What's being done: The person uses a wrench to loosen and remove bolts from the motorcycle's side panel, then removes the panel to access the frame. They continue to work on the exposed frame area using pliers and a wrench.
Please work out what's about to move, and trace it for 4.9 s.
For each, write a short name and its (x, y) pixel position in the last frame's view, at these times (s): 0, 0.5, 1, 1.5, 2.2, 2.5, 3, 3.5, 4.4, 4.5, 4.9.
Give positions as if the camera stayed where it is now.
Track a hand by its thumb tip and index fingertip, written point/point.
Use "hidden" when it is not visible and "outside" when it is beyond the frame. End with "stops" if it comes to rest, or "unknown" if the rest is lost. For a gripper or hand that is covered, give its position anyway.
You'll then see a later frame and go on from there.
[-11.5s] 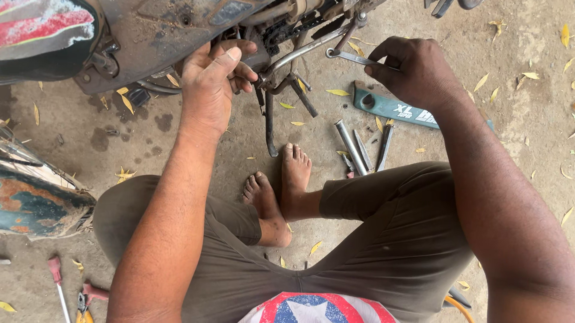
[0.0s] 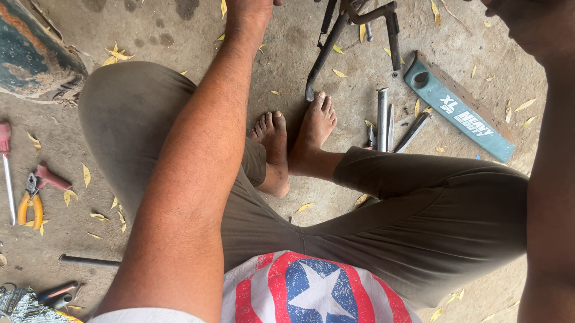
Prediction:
silver ring wrench: hidden outside outside outside outside outside outside outside (486, 2) (484, 1) outside

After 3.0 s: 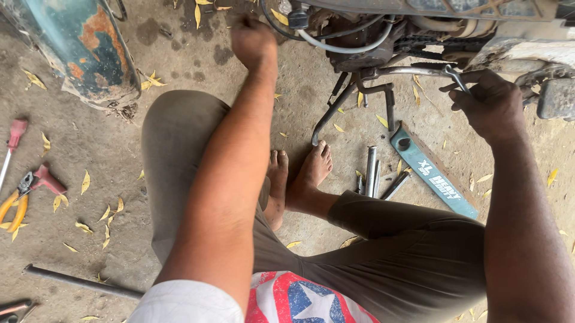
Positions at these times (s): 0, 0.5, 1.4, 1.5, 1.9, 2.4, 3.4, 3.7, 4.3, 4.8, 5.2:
silver ring wrench: (462, 84) (455, 88) (456, 92) (455, 91) (466, 92) (523, 83) (461, 89) (480, 90) (496, 92) (507, 77) (507, 77)
left hand: (249, 6)/(249, 6) outside outside outside (244, 8)/(237, 14) (250, 14)/(239, 17) (263, 19)/(244, 21) (292, 20)/(282, 22) (290, 29)/(266, 29) (279, 25)/(277, 27) (284, 15)/(279, 13)
right hand: (451, 88)/(458, 76) (446, 94)/(450, 81) (446, 96)/(447, 98) (441, 96)/(447, 96) (464, 90)/(459, 77) (513, 68)/(508, 74) (445, 87)/(448, 92) (466, 85)/(469, 94) (480, 78)/(484, 74) (481, 71)/(500, 68) (480, 70)/(515, 72)

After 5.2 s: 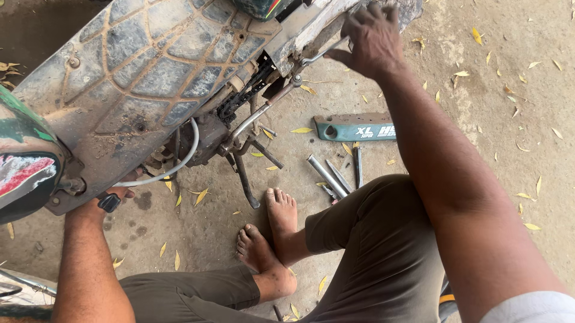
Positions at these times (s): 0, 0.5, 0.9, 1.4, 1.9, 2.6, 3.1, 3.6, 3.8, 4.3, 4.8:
silver ring wrench: (340, 42) (343, 39) (340, 51) (337, 66) (328, 73) (333, 55) hidden hidden hidden (342, 190) (356, 163)
hammer with steel handle: (328, 178) (328, 178) (328, 178) (328, 178) (328, 178) (328, 178) (328, 178) (328, 178) (328, 178) (328, 178) (337, 184)
left hand: (144, 155)/(142, 154) (143, 149)/(138, 145) (146, 152)/(138, 147) (138, 156)/(128, 149) (143, 161)/(129, 150) (146, 166)/(128, 152) (144, 163)/(119, 151) (135, 162)/(123, 175) (129, 163)/(122, 174) (111, 163)/(111, 170) (121, 171)/(116, 170)
right hand: (316, 55)/(342, 34) (320, 57)/(359, 2) unknown

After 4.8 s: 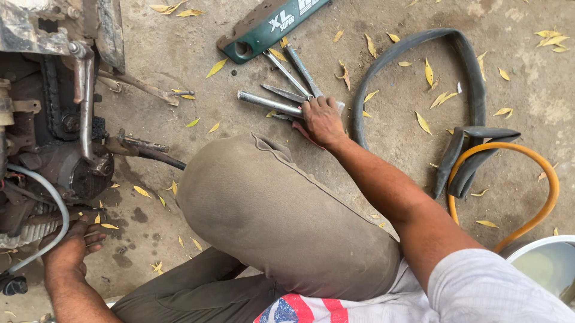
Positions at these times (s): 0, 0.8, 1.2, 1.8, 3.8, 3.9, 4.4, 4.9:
pink-handled pliers: (296, 120) (312, 113) (320, 95) (336, 61) hidden hidden outside (229, 4)
hammer with steel handle: (289, 109) (368, 84) stops
left hand: (89, 214)/(89, 213) (122, 212)/(119, 215) (150, 201)/(143, 204) (288, 204)/(281, 196) unknown
right hand: (289, 124)/(309, 111) (305, 137)/(303, 116) (305, 129)/(309, 122) (330, 93)/(329, 81) (294, 124)/(292, 116) (297, 126)/(294, 117) (341, 16)/(336, 9) (238, 35)/(238, 39)

